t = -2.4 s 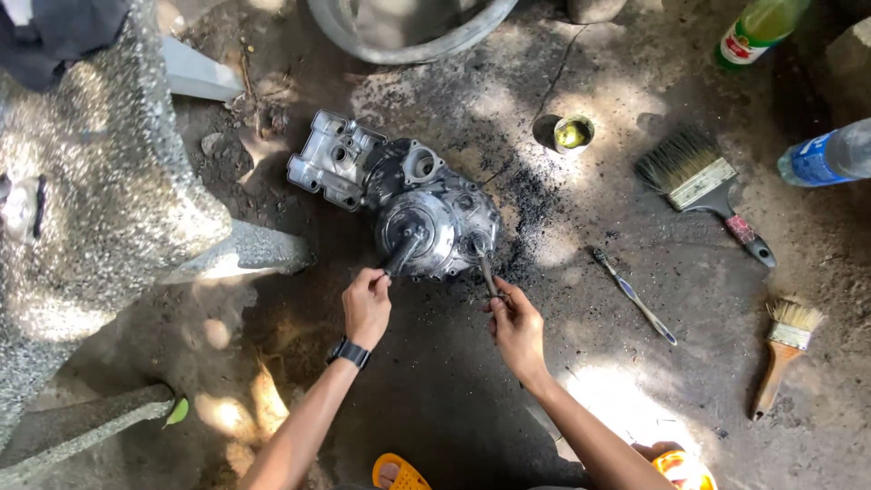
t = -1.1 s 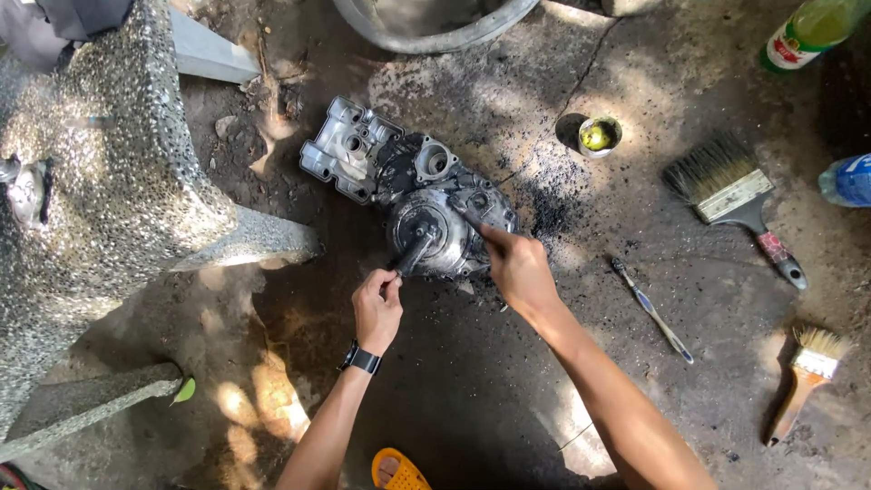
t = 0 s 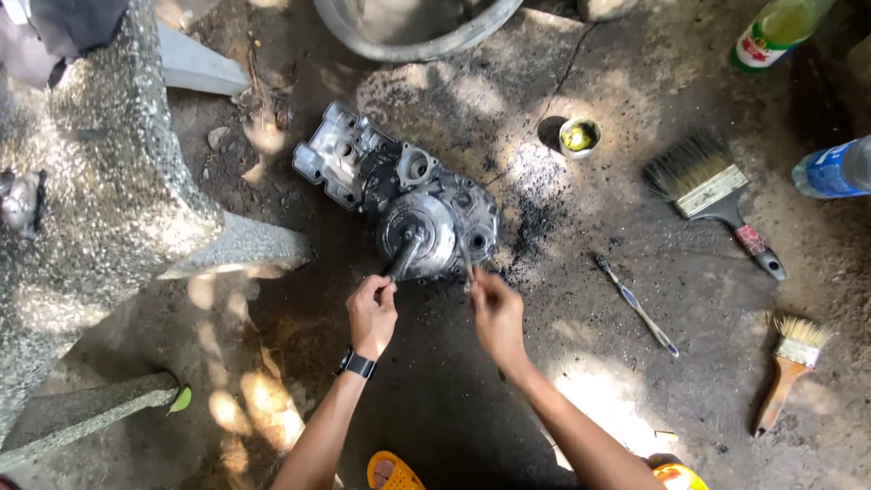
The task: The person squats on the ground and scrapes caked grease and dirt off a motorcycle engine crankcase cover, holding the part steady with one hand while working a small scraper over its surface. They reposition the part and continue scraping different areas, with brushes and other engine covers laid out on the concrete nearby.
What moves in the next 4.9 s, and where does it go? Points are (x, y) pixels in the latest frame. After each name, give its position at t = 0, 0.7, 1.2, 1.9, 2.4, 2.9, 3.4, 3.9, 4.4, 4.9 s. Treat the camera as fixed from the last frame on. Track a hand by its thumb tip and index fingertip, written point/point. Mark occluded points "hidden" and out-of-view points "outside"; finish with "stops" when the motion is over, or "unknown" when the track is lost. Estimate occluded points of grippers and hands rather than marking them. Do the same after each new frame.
long flat metal scraper: (472, 275) (484, 277) (486, 223) (487, 238) (489, 238) (509, 225) (508, 213) (502, 215) (503, 231) (497, 225)
left hand: (392, 286)/(389, 283) (414, 280)/(413, 278) (427, 281)/(426, 280) (430, 279)/(429, 280) (432, 278)/(432, 278) (431, 280)/(433, 281) (435, 281)/(435, 281) stops
right hand: (476, 288)/(470, 276) (488, 295)/(488, 275) (501, 246)/(488, 217) (515, 263)/(488, 236) (507, 265)/(493, 239) (519, 243)/(513, 231) (525, 225)/(513, 220) (511, 226)/(508, 229) (512, 249)/(501, 230) (507, 247)/(496, 226)

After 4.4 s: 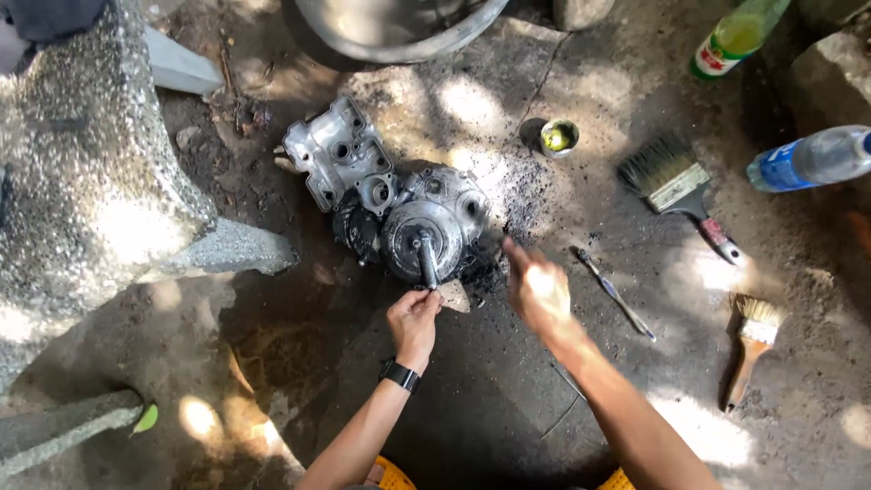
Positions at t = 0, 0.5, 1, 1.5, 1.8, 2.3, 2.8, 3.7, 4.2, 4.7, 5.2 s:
long flat metal scraper: (506, 241) (501, 235) (477, 200) (507, 190) (514, 197) (518, 266) (496, 276) (485, 273) (488, 309) (493, 301) (497, 314)
right hand: (515, 258)/(503, 240) (512, 256)/(499, 236) (492, 223)/(482, 201) (514, 204)/(510, 196) (523, 212)/(516, 201) (525, 290)/(526, 272) (503, 293)/(499, 283) (487, 285)/(486, 272) (478, 267)/(482, 258) (483, 274)/(482, 268) (486, 292)/(486, 283)

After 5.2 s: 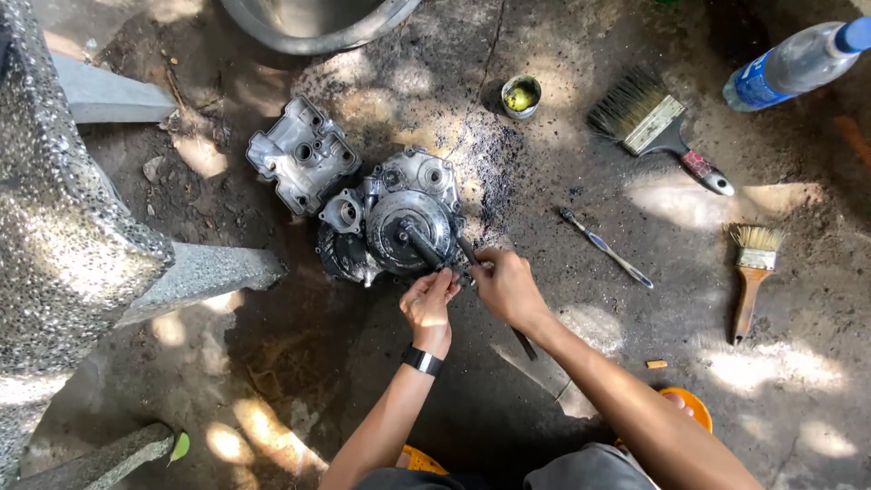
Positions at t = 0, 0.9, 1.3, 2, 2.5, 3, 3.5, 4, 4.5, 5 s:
long flat metal scraper: (493, 289) (476, 261) (471, 241) (441, 211) (436, 235) (463, 268) (455, 247) (461, 248) (487, 289) (481, 278)
right hand: (478, 269)/(477, 259) (487, 281)/(484, 263) (480, 255)/(478, 239) (453, 229)/(448, 216) (455, 261)/(442, 239) (476, 289)/(462, 271) (472, 274)/(461, 256) (473, 271)/(466, 257) (495, 310)/(493, 293) (485, 286)/(483, 279)

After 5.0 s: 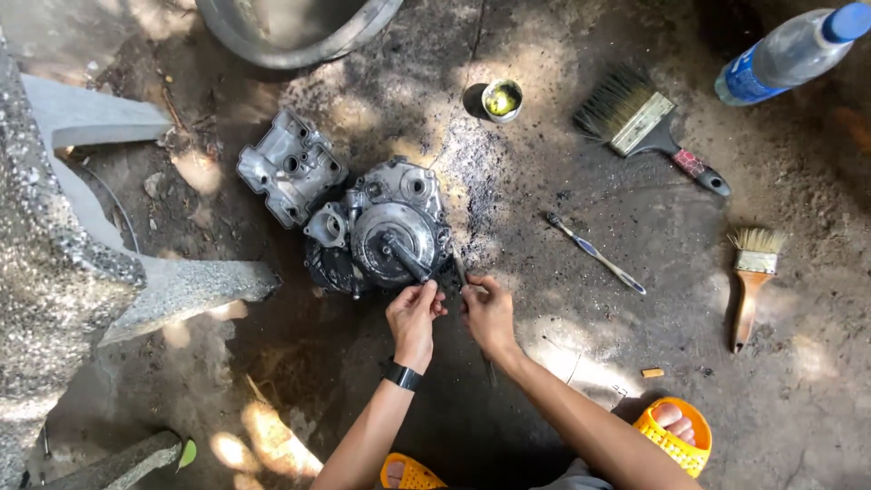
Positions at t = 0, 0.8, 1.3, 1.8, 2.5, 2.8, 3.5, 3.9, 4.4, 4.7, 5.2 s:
long flat metal scraper: (464, 279) (463, 284) (472, 247) (476, 239) (470, 246) (595, 238) (637, 238) stops
small wooden-handled paintbrush: (751, 282) (751, 282) (751, 282) (751, 282) (751, 282) (751, 282) (785, 289) (652, 232) (346, 186) (353, 183) (401, 143)
right hand: (465, 288)/(465, 280) (461, 294)/(463, 285) (479, 257)/(478, 244) (490, 251)/(484, 239) (484, 261)/(478, 248) (589, 240)/(594, 228) (797, 335)/(831, 328) (634, 246)/(644, 226) (319, 179)/(305, 171) (342, 209)/(334, 203) (385, 167)/(377, 169)

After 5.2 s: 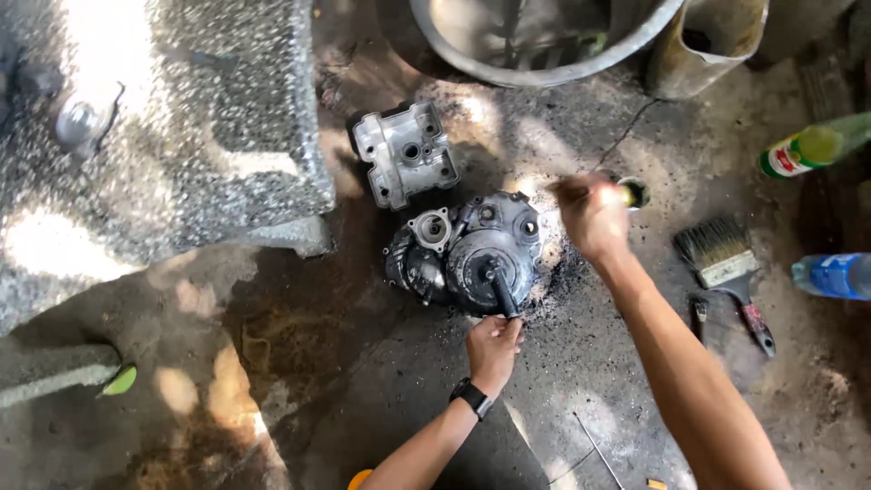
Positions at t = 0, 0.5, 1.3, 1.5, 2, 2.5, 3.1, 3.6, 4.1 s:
engine crankcase cover with lever: (468, 255) (468, 257) (475, 255) (477, 254) (481, 254) (484, 252) stops
small wooden-handled paintbrush: (563, 192) (545, 183) (560, 246) (585, 214) (599, 232) (593, 260) (585, 285) (581, 322) (597, 306)
right hand: (551, 205)/(536, 203) (543, 172)/(547, 172) (560, 250)/(554, 238) (599, 204)/(597, 194) (601, 227)/(598, 219) (599, 267)/(601, 253) (582, 295)/(582, 291) (571, 328)/(575, 322) (594, 301)/(597, 297)

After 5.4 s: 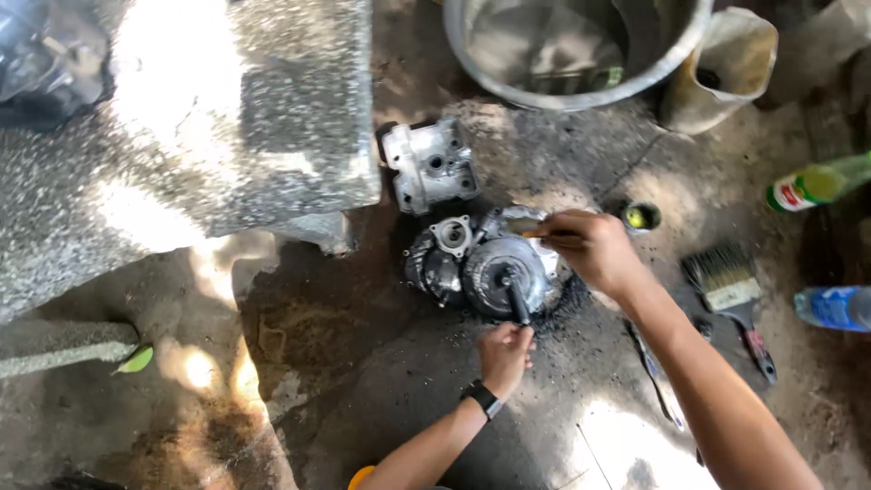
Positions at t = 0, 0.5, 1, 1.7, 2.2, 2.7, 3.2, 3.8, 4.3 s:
small wooden-handled paintbrush: (542, 231) (516, 202) (525, 190) (505, 212) (485, 223) (494, 235) (489, 195) (496, 193) (497, 189)
right hand: (549, 240)/(539, 228) (509, 208)/(501, 209) (530, 193)/(512, 194) (511, 213)/(502, 203) (476, 239)/(471, 228) (498, 233)/(483, 225) (485, 203)/(476, 196) stops

